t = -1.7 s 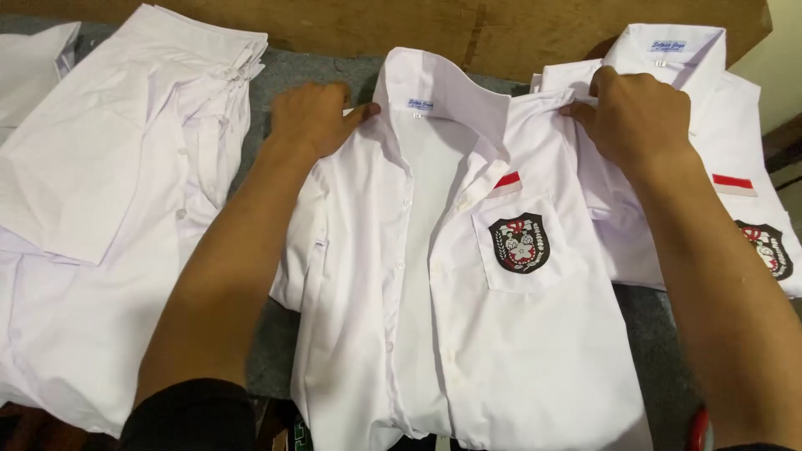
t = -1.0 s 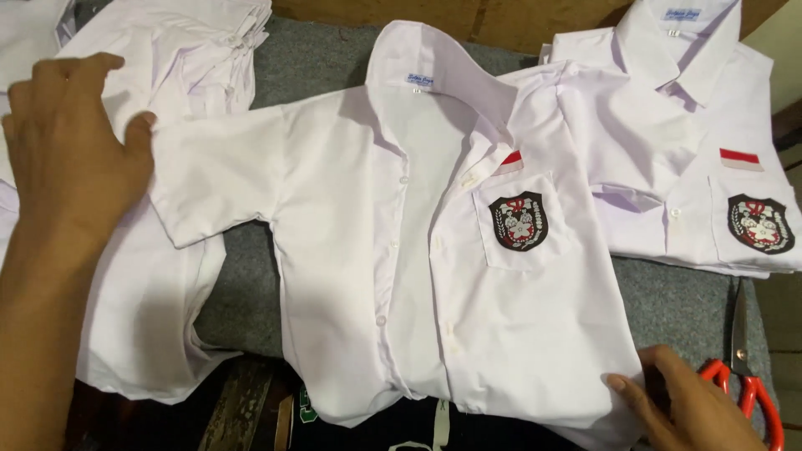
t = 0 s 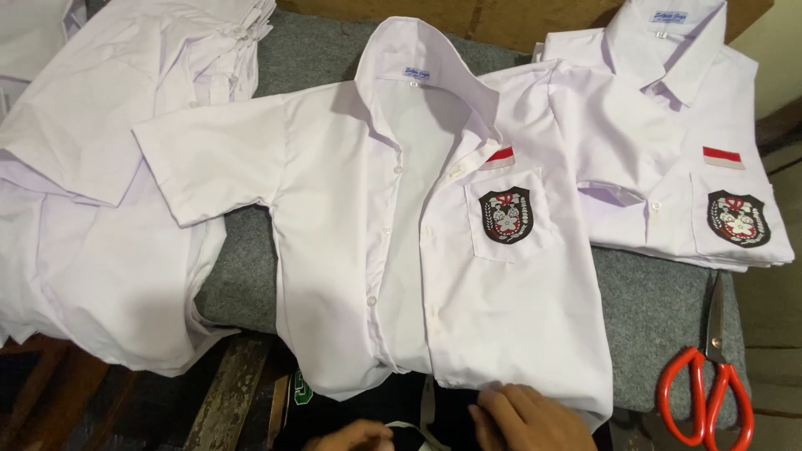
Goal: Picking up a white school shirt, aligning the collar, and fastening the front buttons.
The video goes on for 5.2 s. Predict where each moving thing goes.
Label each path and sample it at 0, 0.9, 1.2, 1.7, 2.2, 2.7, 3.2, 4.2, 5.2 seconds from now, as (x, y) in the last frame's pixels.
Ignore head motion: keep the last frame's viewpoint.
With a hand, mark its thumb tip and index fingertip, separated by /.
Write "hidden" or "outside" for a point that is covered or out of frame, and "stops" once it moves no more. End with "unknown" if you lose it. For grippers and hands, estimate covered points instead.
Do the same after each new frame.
white school shirt with pocket badge: (432, 236) (435, 246) (435, 251) (429, 249) (423, 239) (421, 228) (422, 231) (422, 229) (419, 223)
red-handled scissors: (712, 357) (712, 357) (712, 357) (711, 352) (706, 321) stops
right hand: (478, 401)/(489, 407) (447, 374)/(474, 391) (471, 367)/(503, 415) (474, 238)/(493, 202) (464, 104)/(466, 121) (414, 90)/(427, 109) (437, 101)/(445, 104) (428, 110)/(438, 111) (427, 105)/(434, 100)

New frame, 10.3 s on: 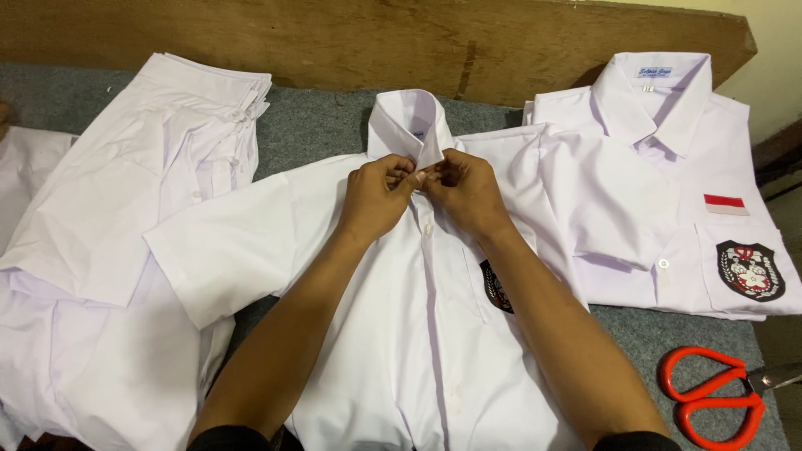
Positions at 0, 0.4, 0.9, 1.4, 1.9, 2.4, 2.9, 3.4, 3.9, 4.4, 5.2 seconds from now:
right hand: (420, 180)/(420, 172) (416, 184)/(419, 173) (420, 184)/(419, 177) (419, 186)/(421, 180) (419, 185)/(419, 180) (419, 182)/(422, 179) (430, 178)/(431, 186) (429, 178)/(426, 181) (429, 175)/(427, 179) (421, 182)/(415, 176) (435, 177)/(446, 190)

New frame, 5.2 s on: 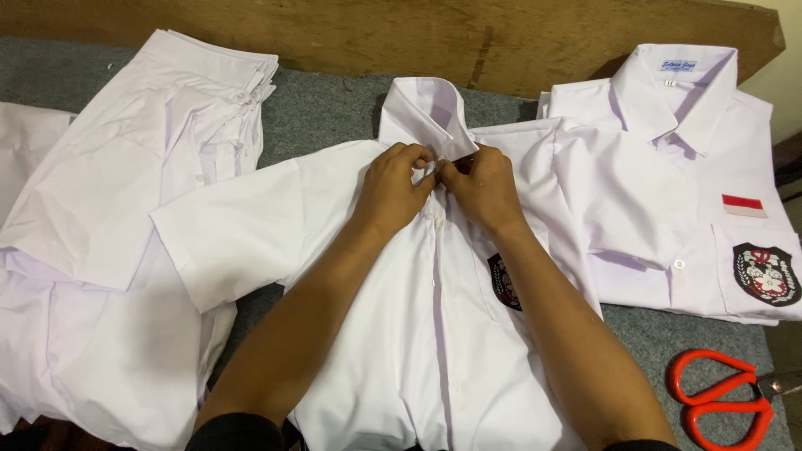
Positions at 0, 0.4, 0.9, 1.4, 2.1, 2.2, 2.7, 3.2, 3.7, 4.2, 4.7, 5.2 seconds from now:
left hand: (430, 175)/(430, 161) (426, 174)/(430, 161) (428, 174)/(429, 160) (422, 173)/(429, 166) (421, 172)/(428, 168) (424, 173)/(427, 166) (430, 167)/(423, 153) (423, 158)/(425, 149) (423, 160)/(428, 162) (421, 161)/(434, 168) (421, 164)/(435, 166) (418, 166)/(413, 180)
right hand: (445, 168)/(456, 182) (444, 167)/(448, 177) (441, 168)/(442, 174) (437, 170)/(442, 175) (441, 170)/(440, 173) (445, 171)/(440, 174) (429, 169)/(434, 165) (422, 172)/(441, 164) (422, 176)/(439, 167) (420, 180)/(435, 170) (418, 179)/(426, 165) (424, 176)/(429, 167)

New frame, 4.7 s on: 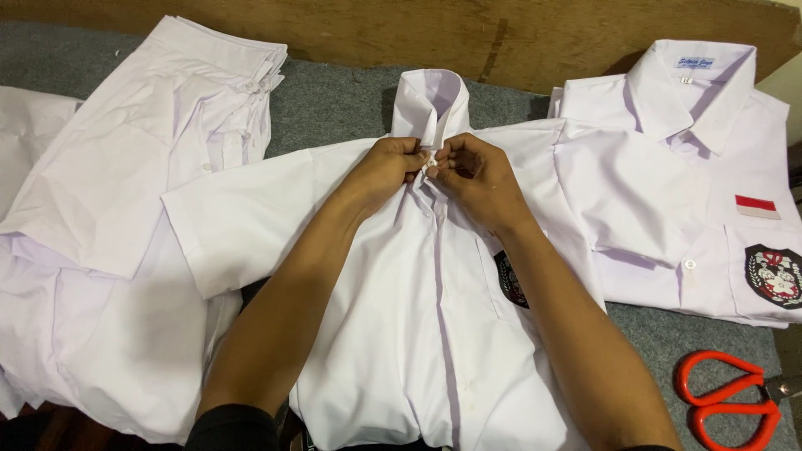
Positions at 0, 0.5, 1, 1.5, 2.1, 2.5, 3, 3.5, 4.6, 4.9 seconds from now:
left hand: (429, 157)/(442, 160) (426, 159)/(421, 173) (427, 159)/(428, 169) (425, 156)/(431, 166) (427, 165)/(435, 160) (427, 165)/(435, 159) (428, 170)/(430, 164) (424, 155)/(430, 160) (407, 138)/(424, 83) (424, 126)/(429, 120)
right hand: (425, 172)/(434, 158) (431, 169)/(437, 161) (432, 173)/(436, 160) (431, 173)/(434, 160) (435, 162)/(441, 159) (437, 157)/(442, 157) (440, 167)/(442, 156) (437, 165)/(450, 150) (488, 141)/(494, 115) (517, 129)/(523, 118)

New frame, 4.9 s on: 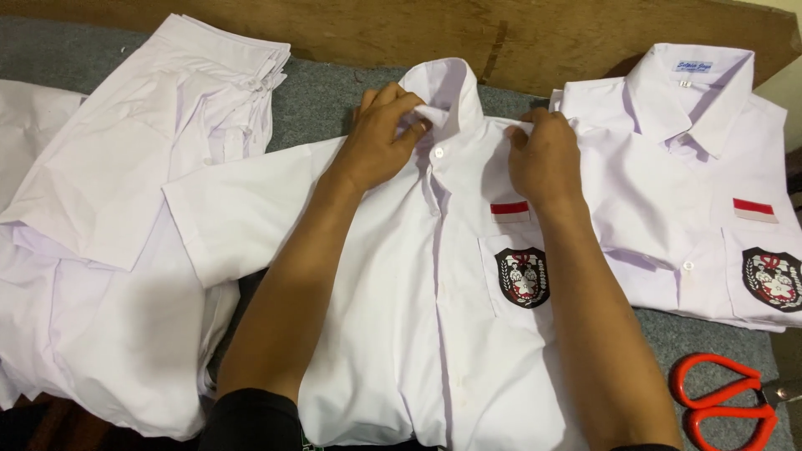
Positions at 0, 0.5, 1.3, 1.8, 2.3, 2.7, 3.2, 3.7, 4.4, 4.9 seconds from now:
left hand: (423, 125)/(428, 120) (429, 105)/(418, 98) (435, 123)/(413, 134) (459, 157)/(449, 146) (407, 134)/(421, 99) (420, 141)/(431, 118) (413, 145)/(416, 155) (407, 129)/(405, 137) (407, 119)/(413, 137) (401, 125)/(409, 124)
right hand: (516, 130)/(522, 120) (525, 131)/(534, 117) (484, 160)/(499, 165) (486, 118)/(488, 114) (509, 132)/(516, 151) (484, 126)/(484, 110) (485, 148)/(486, 172) (487, 143)/(483, 155) (486, 130)/(474, 146) (490, 125)/(478, 143)

